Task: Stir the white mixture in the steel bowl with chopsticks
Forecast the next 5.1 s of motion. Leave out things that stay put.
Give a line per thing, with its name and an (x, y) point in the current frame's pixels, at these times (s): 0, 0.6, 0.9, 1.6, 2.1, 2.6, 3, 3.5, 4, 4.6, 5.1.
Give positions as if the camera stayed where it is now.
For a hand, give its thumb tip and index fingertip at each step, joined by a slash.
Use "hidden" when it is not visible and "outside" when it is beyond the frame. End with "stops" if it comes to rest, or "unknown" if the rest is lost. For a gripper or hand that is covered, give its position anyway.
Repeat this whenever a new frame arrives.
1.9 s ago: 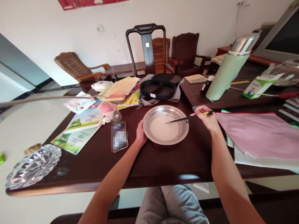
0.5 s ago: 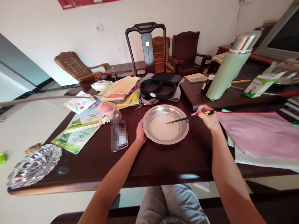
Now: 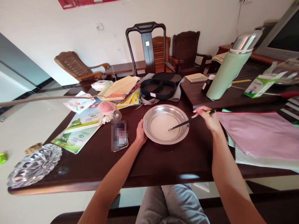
black chopsticks with gold bands: (192, 120) (182, 120) (189, 121) (191, 116) (193, 117) (193, 119) (190, 116) (188, 122) (184, 117) (195, 114) (194, 116)
right hand: (194, 108)/(193, 112) (185, 113)/(186, 117) (191, 110)/(190, 114) (194, 107)/(192, 110) (196, 108)/(195, 110) (201, 109)/(201, 110) (193, 108)/(197, 108) (192, 110)/(193, 116) (188, 111)/(187, 115) (197, 105)/(197, 108) (199, 105)/(197, 111)

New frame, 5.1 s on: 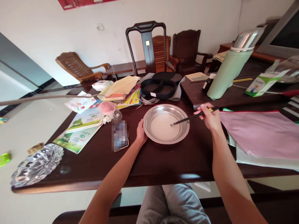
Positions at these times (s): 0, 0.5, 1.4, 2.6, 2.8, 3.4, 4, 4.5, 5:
black chopsticks with gold bands: (195, 116) (191, 118) (191, 118) (191, 114) (187, 118) (186, 115) (193, 115) (194, 116) (192, 117)
right hand: (199, 105)/(198, 110) (195, 107)/(194, 113) (194, 107)/(195, 114) (194, 107)/(195, 114) (190, 109)/(190, 116) (188, 109)/(189, 115) (197, 105)/(196, 113) (198, 105)/(197, 114) (196, 106)/(195, 114)

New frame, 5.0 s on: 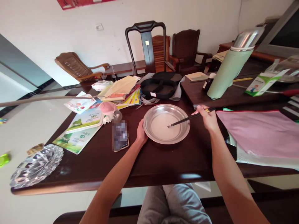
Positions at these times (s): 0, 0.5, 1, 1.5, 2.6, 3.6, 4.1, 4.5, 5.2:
black chopsticks with gold bands: (192, 117) (188, 118) (186, 118) (183, 118) (192, 115) (190, 118) (188, 118) (191, 117) (189, 114)
right hand: (196, 106)/(195, 114) (192, 108)/(192, 115) (189, 110)/(188, 116) (186, 111)/(186, 116) (196, 106)/(195, 113) (194, 107)/(193, 115) (190, 109)/(190, 116) (194, 107)/(193, 115) (192, 107)/(191, 114)

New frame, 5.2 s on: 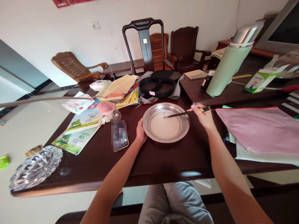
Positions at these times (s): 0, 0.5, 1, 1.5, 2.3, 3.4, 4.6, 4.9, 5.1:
black chopsticks with gold bands: (188, 113) (191, 114) (190, 116) (187, 117) (191, 115) (184, 114) (184, 117) (192, 116) (182, 116)
right hand: (191, 105)/(190, 112) (196, 103)/(193, 112) (194, 104)/(193, 113) (191, 106)/(190, 114) (195, 103)/(194, 113) (188, 107)/(187, 113) (189, 108)/(187, 115) (196, 103)/(194, 113) (186, 110)/(184, 115)

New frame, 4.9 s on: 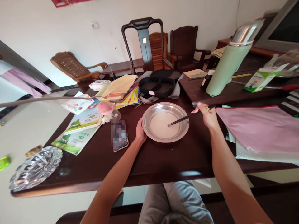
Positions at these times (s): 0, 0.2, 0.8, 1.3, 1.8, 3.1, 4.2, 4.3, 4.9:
black chopsticks with gold bands: (192, 115) (181, 115) (191, 114) (189, 116) (185, 117) (183, 117) (190, 115) (186, 117) (185, 113)
right hand: (196, 103)/(193, 112) (186, 109)/(184, 114) (195, 103)/(193, 112) (193, 105)/(191, 113) (187, 108)/(186, 115) (187, 108)/(186, 115) (194, 103)/(192, 112) (189, 106)/(188, 114) (188, 107)/(186, 112)

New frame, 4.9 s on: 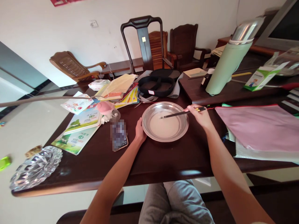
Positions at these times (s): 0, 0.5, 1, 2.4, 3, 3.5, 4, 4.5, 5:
black chopsticks with gold bands: (184, 113) (188, 112) (190, 114) (184, 116) (188, 112) (191, 114) (187, 116) (181, 116) (183, 113)
right hand: (187, 106)/(186, 112) (193, 103)/(190, 111) (194, 103)/(192, 112) (187, 108)/(186, 114) (192, 103)/(189, 111) (195, 101)/(193, 112) (190, 105)/(189, 114) (185, 108)/(184, 114) (187, 107)/(185, 113)

